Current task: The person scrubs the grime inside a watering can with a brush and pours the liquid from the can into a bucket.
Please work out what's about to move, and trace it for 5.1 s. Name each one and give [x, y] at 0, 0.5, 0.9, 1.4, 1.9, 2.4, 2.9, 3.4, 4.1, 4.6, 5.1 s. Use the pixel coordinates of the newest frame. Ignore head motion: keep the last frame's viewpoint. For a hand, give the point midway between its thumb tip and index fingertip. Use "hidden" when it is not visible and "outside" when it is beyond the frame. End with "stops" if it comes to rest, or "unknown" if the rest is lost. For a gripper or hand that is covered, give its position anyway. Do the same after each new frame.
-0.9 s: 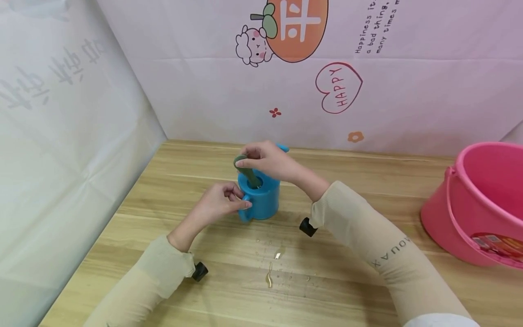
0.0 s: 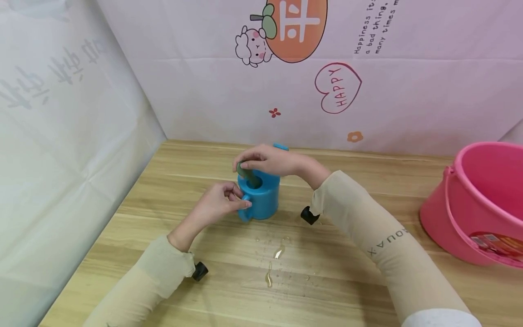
blue watering can: [260, 195] [260, 196] [261, 196] [266, 196] [269, 198] [274, 201] stops
green scrub brush: [248, 176] [246, 177] [251, 177] [256, 173] [259, 177] [264, 178] [264, 172] [264, 171] [263, 175] [265, 171] [266, 169]
left hand: [251, 203] [251, 203] [251, 203] [252, 198] [254, 196] stops
right hand: [242, 168] [238, 170] [242, 169] [250, 168] [256, 173] [262, 172] [260, 165] [261, 162] [259, 166] [262, 161] [263, 157]

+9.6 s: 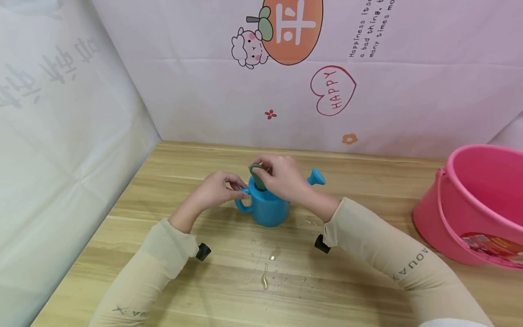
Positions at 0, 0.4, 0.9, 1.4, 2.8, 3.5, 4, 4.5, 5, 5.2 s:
right hand: [258, 167] [258, 164] [257, 166] [258, 167] [250, 166] [249, 168] [248, 171] [249, 166] [258, 178] [259, 180]

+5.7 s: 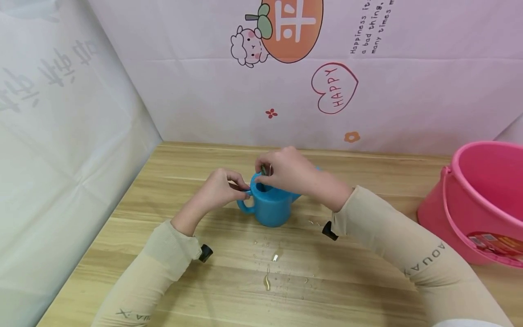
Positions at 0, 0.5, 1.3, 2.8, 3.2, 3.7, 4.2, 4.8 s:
green scrub brush: [266, 176] [263, 179] [263, 183] stops

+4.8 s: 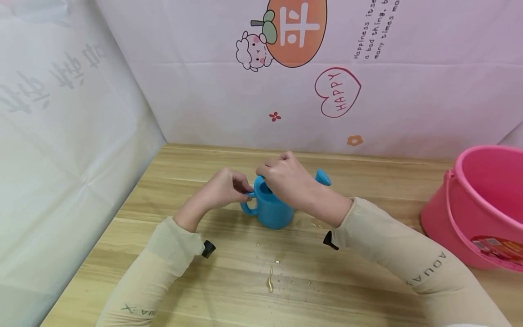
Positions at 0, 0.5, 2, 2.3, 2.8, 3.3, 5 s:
green scrub brush: [266, 187] [268, 183] [269, 183] [270, 184] [266, 183] [269, 183] [272, 175]
right hand: [266, 177] [268, 178] [272, 189] [273, 189] [270, 188] [272, 176] [273, 162]

